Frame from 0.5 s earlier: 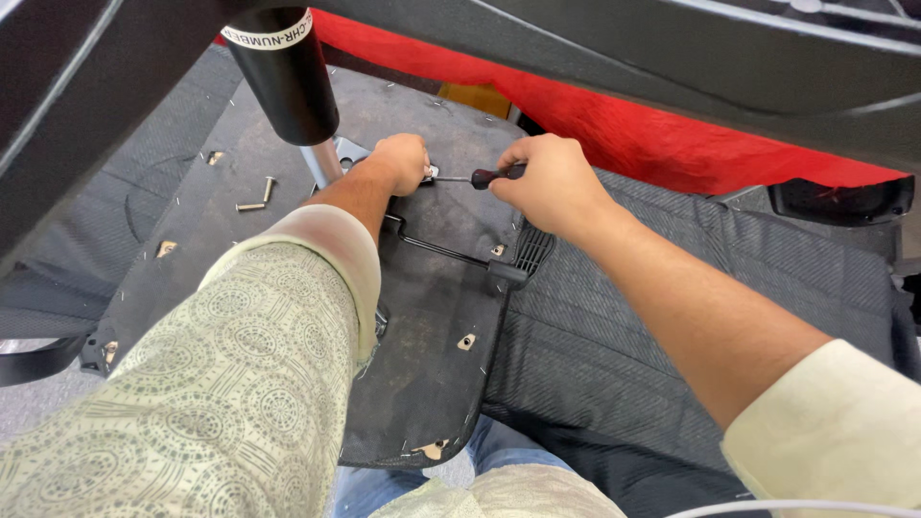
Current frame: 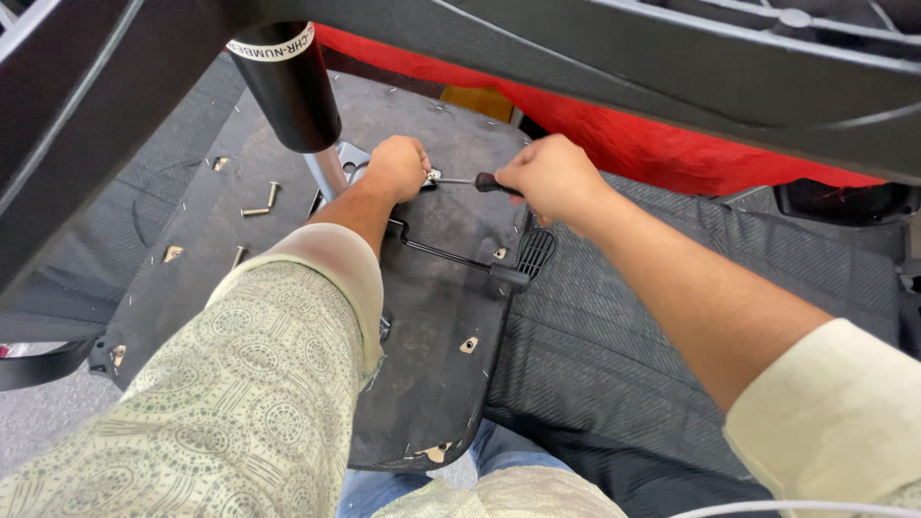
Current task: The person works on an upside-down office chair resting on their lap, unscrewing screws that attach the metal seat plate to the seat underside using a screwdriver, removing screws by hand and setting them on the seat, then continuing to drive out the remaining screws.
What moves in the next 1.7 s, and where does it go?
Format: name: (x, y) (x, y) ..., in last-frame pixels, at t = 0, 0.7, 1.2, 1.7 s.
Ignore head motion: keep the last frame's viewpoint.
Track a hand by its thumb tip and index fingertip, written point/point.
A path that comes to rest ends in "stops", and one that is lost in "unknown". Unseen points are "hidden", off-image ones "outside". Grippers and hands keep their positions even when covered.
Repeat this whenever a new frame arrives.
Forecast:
black-handled screwdriver: (485, 181) (492, 171) (479, 173) (465, 163)
right hand: (503, 177)/(505, 185) (513, 177)/(513, 164) (496, 167)/(506, 173) (476, 159)/(483, 152)

